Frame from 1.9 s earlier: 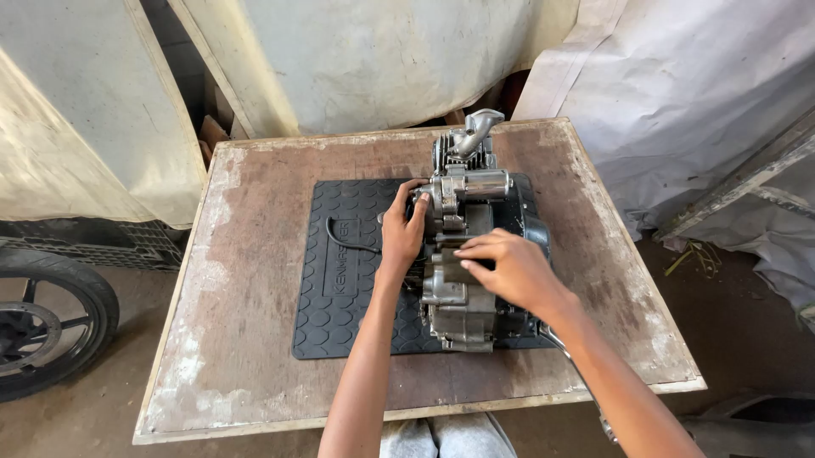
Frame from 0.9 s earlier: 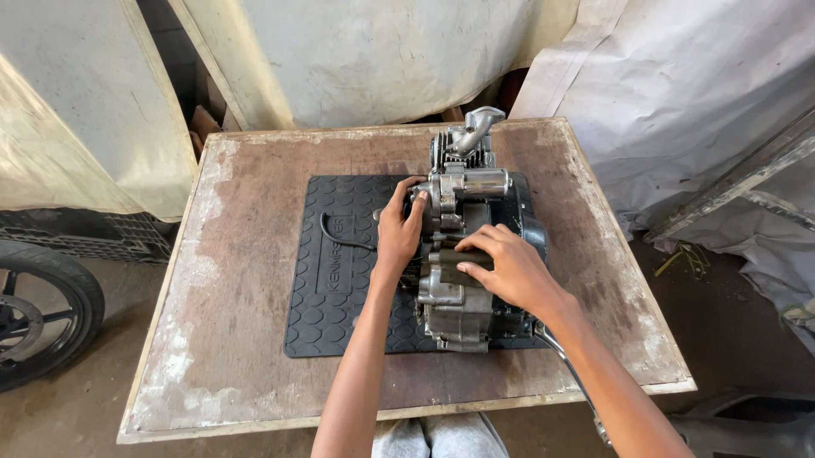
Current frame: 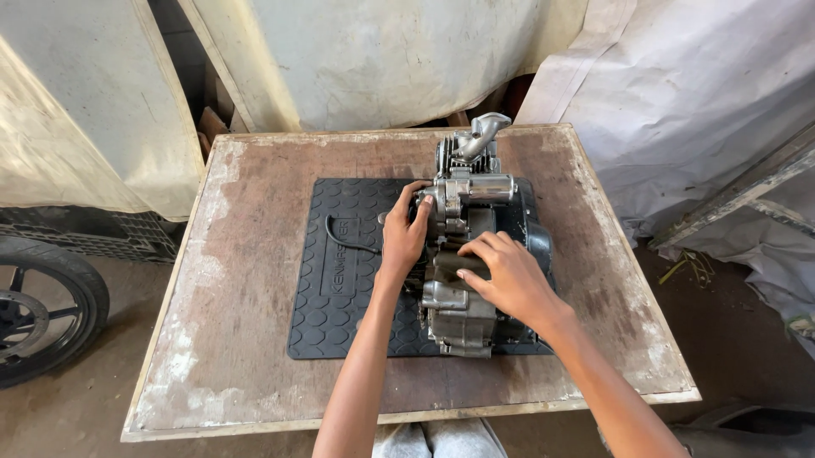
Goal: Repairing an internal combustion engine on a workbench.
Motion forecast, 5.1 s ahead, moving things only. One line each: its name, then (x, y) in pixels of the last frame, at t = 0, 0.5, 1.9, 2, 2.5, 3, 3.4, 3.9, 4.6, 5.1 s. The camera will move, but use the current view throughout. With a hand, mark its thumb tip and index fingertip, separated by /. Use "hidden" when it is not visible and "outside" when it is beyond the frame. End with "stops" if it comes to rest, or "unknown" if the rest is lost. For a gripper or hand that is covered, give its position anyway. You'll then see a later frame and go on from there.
dark olive cleaning rag: (456, 265) (433, 264) (462, 266) (444, 265) (436, 265) (459, 262) (439, 266) (460, 262) (470, 258) (426, 269)
right hand: (464, 275)/(463, 258) (443, 266)/(444, 257) (476, 269)/(471, 259) (457, 267)/(453, 258) (433, 261)/(437, 258) (469, 265)/(470, 253) (446, 266)/(443, 259) (468, 266)/(468, 256) (493, 249)/(498, 253) (430, 274)/(425, 262)

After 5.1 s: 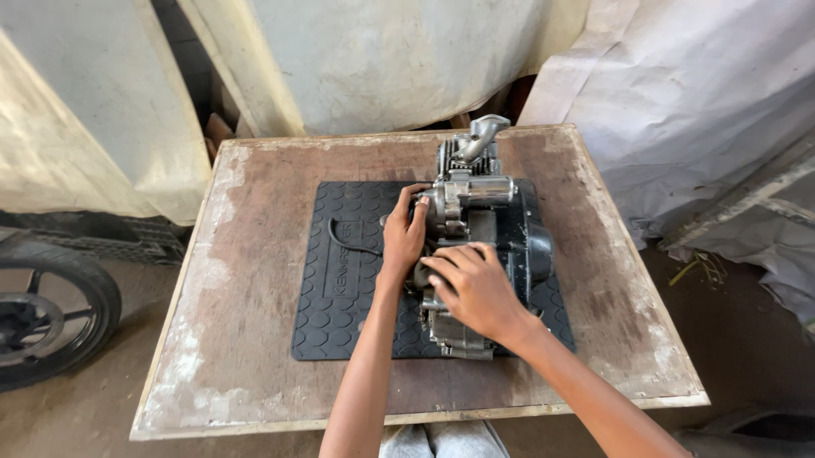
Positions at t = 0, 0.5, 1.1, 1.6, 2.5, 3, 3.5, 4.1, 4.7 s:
dark olive cleaning rag: (427, 271) (486, 239) (436, 263) (436, 262) (435, 262) (471, 251) (417, 265) (426, 261) (491, 251)
right hand: (430, 276)/(425, 263) (495, 241)/(494, 238) (443, 271)/(444, 254) (439, 282)/(441, 258) (447, 267)/(446, 261) (468, 249)/(476, 251) (425, 278)/(426, 265) (435, 272)/(435, 266) (482, 246)/(487, 250)

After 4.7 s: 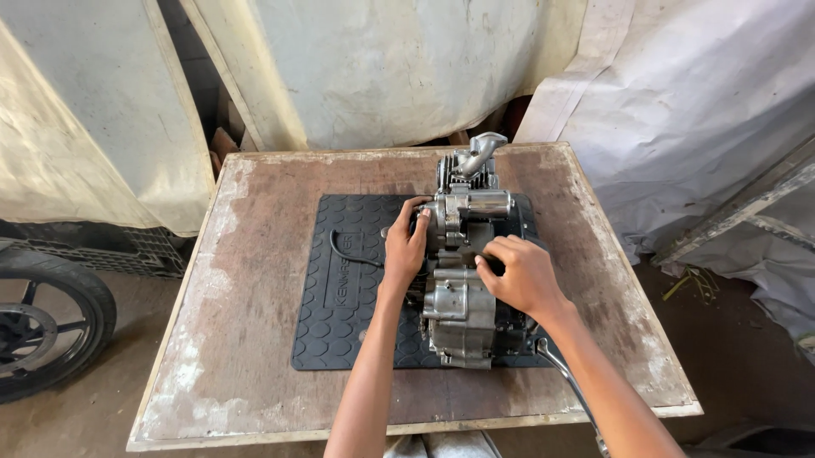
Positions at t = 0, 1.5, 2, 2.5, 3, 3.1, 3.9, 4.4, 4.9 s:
dark olive cleaning rag: (490, 262) (462, 267) (424, 277) (493, 254) (426, 283) (438, 274) (440, 272) (443, 275) (466, 281)
right hand: (482, 257)/(487, 262) (466, 266)/(467, 265) (438, 284)/(426, 274) (497, 254)/(494, 254) (444, 283)/(430, 273) (458, 270)/(446, 261) (455, 271)/(449, 267) (456, 275)/(453, 273) (460, 281)/(462, 278)

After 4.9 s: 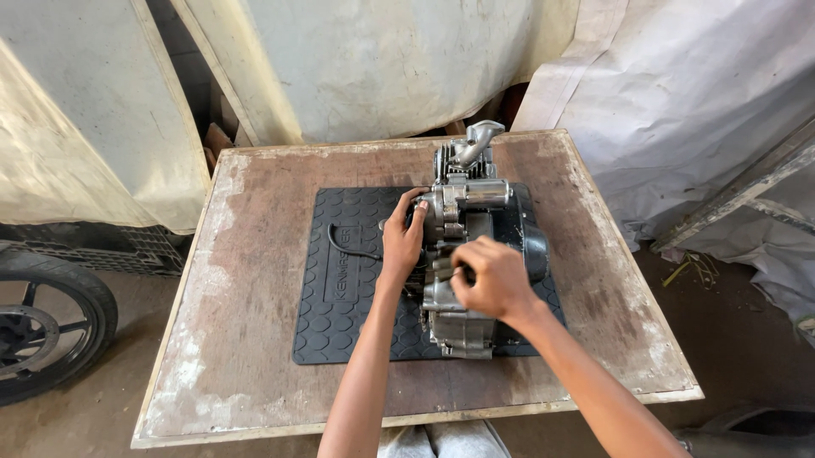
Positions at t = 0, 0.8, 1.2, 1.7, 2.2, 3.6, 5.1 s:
dark olive cleaning rag: (463, 272) (482, 260) (422, 265) (492, 253) (480, 257) (454, 270) (453, 259)
right hand: (457, 272)/(460, 270) (472, 261)/(479, 261) (432, 276)/(424, 268) (485, 246)/(483, 250) (473, 253)/(470, 250) (452, 264)/(438, 257) (455, 259)/(450, 258)

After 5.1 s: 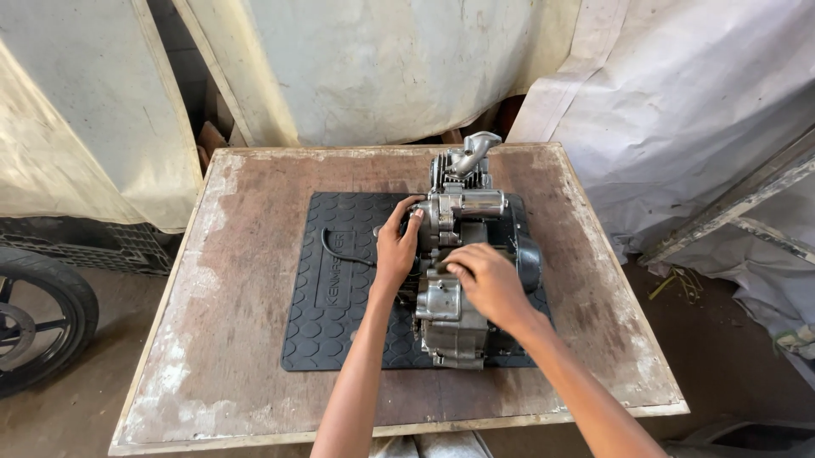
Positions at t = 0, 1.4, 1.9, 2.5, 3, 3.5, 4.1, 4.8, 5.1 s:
dark olive cleaning rag: (448, 266) (477, 271) (410, 291) (423, 278) (461, 258) (381, 212) (411, 230) (398, 240) (394, 218)
left hand: (418, 212)/(422, 197) (417, 213)/(422, 197) (417, 215)/(421, 200) (422, 213)/(427, 197) (472, 292)/(466, 248) (378, 217)/(370, 200) (449, 250)/(409, 215) (434, 263)/(405, 236) (446, 253)/(411, 243)
right hand: (450, 266)/(445, 265) (470, 268)/(474, 268) (413, 295)/(413, 287) (434, 279)/(430, 275) (498, 252)/(476, 248) (498, 235)/(499, 223) (490, 235)/(489, 225) (484, 236)/(483, 227) (480, 238)/(484, 227)

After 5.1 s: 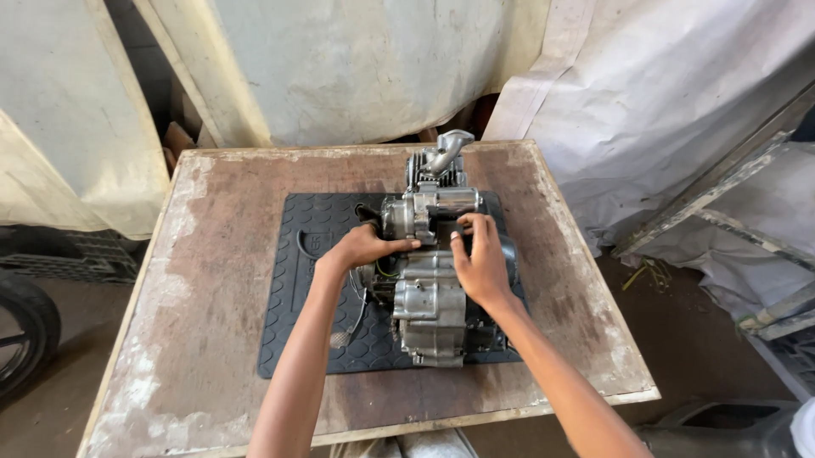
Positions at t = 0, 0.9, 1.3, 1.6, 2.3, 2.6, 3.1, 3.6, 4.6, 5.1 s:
dark olive cleaning rag: (369, 218) (372, 226) (378, 258) (378, 247) (375, 245) (365, 269) (360, 224) (358, 235) (366, 222) (370, 216)
left hand: (422, 252)/(388, 242) (393, 252)/(384, 239) (414, 314)/(391, 259) (419, 305)/(393, 258) (420, 292)/(388, 247) (395, 313)/(389, 277) (369, 248)/(367, 247) (349, 233)/(354, 258) (373, 229)/(367, 239) (401, 231)/(397, 236)

